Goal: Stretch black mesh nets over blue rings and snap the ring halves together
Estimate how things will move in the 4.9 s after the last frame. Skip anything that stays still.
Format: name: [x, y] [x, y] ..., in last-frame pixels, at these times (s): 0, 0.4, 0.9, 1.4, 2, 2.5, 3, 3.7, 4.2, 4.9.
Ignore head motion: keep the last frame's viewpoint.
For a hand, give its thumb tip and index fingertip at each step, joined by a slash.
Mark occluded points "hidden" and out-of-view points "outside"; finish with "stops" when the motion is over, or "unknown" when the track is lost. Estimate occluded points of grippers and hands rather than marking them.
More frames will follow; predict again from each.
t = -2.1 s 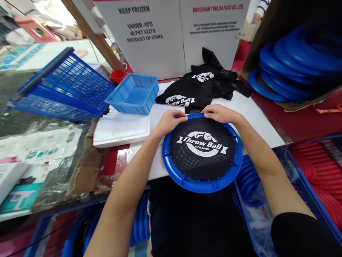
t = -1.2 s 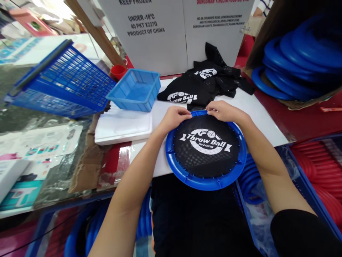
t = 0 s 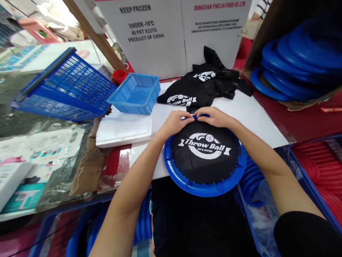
blue ring half with black mesh net: [205, 154] [204, 155] [205, 155] [203, 155] [197, 157] [197, 146] [199, 149] [199, 151] [194, 151] [192, 148]
blue plastic ring half: hidden hidden hidden hidden hidden [326, 42] [220, 97] [215, 116] [198, 139] [191, 146]
left hand: [193, 119]/[194, 121] [192, 118]/[193, 121] [192, 119]/[193, 119] [193, 118]/[194, 119] [194, 119]/[193, 122] [187, 124]/[199, 117] [191, 118]/[197, 112] [190, 116]/[193, 114] [189, 183]/[193, 171] [194, 174]/[210, 152]
right hand: [197, 119]/[196, 121] [197, 117]/[196, 120] [198, 117]/[197, 120] [199, 117]/[197, 121] [223, 90]/[219, 90] [310, 59]/[313, 48] [241, 132]/[230, 119] [233, 135]/[226, 122] [202, 174]/[191, 164] [231, 177]/[202, 162]

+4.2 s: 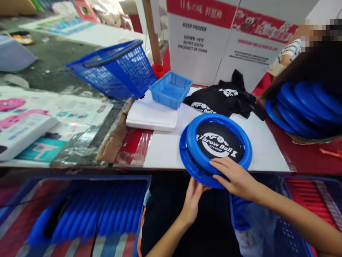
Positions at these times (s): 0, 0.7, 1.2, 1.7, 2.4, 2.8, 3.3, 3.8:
blue ring half with black mesh net: [208, 153] [225, 147] [233, 153] [232, 156] [230, 152] [231, 156] [231, 154] [224, 145]
blue plastic ring half: [219, 143] [225, 145] [233, 150] [232, 152] [230, 151] [231, 154] [231, 152] [224, 145]
left hand: [200, 181]/[201, 172] [227, 168]/[233, 156] [225, 170]/[232, 158] [225, 172]/[234, 162] [222, 167]/[235, 162] [221, 169]/[234, 162] [220, 169]/[233, 161] [223, 162]/[220, 158]
right hand: [215, 175]/[208, 163] [257, 177]/[242, 157] [263, 187]/[253, 163] [262, 191]/[253, 168] [261, 191]/[250, 172] [260, 193]/[250, 174] [253, 191]/[242, 173] [234, 181]/[220, 166]

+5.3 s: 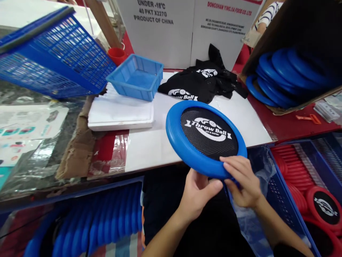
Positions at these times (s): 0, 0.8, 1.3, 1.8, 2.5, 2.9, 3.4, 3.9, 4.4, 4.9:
blue ring half with black mesh net: [207, 137] [205, 136] [195, 147] [206, 170] [208, 179] [205, 185] [210, 186] [205, 188] [203, 184] [207, 181]
blue plastic ring half: [207, 137] [205, 136] [195, 147] [204, 165] [208, 175] [205, 180] [209, 182] [205, 185] [203, 178] [207, 177]
left hand: [220, 177]/[213, 165] [220, 163]/[215, 155] [195, 173]/[187, 170] [178, 192]/[174, 190] [198, 185]/[196, 170] [187, 187]/[188, 172] [199, 194]/[201, 170] [188, 199]/[190, 173] [182, 192]/[183, 168] [186, 190]/[187, 170]
right hand: [225, 178]/[220, 165] [228, 167]/[217, 155] [234, 146]/[236, 138] [227, 158]/[220, 138] [223, 185]/[210, 157] [226, 189]/[217, 169] [229, 193]/[219, 168] [226, 204]/[219, 176] [224, 199]/[213, 168] [227, 187]/[219, 171]

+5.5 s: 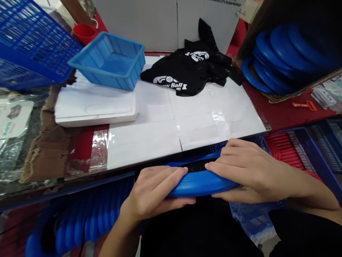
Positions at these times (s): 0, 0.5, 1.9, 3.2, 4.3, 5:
blue ring half with black mesh net: [199, 184] [197, 175] [204, 180] [212, 172] [205, 175] [197, 175]
blue plastic ring half: [199, 182] [197, 171] [204, 176] [212, 170] [205, 172] [197, 173]
left hand: [196, 199]/[189, 172] [188, 187]/[189, 161] [204, 185]/[205, 166] [203, 181]/[206, 163] [197, 183]/[198, 164] [173, 188]/[175, 165]
right hand: [212, 195]/[206, 173] [214, 174]/[210, 163] [210, 185]/[210, 169] [218, 176]/[221, 164] [218, 186]/[210, 164] [223, 177]/[213, 157]

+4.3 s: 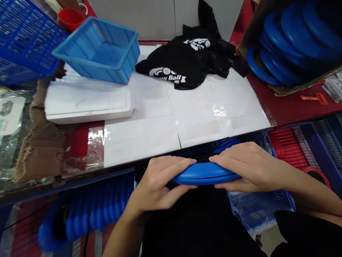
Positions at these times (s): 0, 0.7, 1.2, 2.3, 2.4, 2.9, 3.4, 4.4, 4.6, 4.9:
blue ring half with black mesh net: [204, 176] [195, 176] [203, 169] [197, 169] [197, 164] [191, 144] [192, 148] [176, 172] [177, 154] [205, 150]
blue plastic ring half: [204, 172] [195, 173] [203, 168] [197, 167] [197, 162] [191, 144] [192, 148] [176, 170] [177, 152] [205, 150]
left hand: [195, 184]/[196, 164] [169, 189]/[172, 165] [193, 180]/[196, 158] [186, 180]/[185, 157] [188, 173]/[186, 155] [193, 95]/[184, 110] [188, 96]/[180, 106] unknown
right hand: [217, 187]/[209, 163] [224, 177]/[213, 156] [215, 183]/[210, 157] [214, 180]/[206, 155] [212, 173]/[208, 152] [192, 91]/[197, 105] [187, 94]/[193, 105] [223, 173]/[211, 150] [229, 154]/[222, 130] [243, 99]/[233, 89]

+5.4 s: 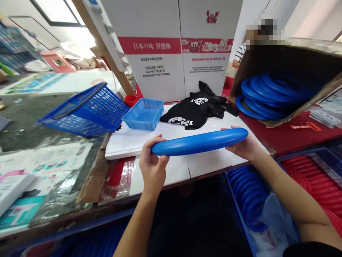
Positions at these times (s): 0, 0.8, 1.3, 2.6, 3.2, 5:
blue ring half with black mesh net: [200, 142] [214, 146] [210, 146] [203, 146] [203, 141] [102, 218]
blue plastic ring half: [200, 142] [214, 146] [210, 146] [203, 146] [203, 141] [102, 218]
left hand: [167, 152]/[163, 140] [206, 162]/[187, 147] [199, 161]/[203, 144] [203, 158]/[208, 143] [200, 152]/[207, 140] outside
right hand: [229, 126]/[223, 128] [224, 130]/[216, 131] unknown

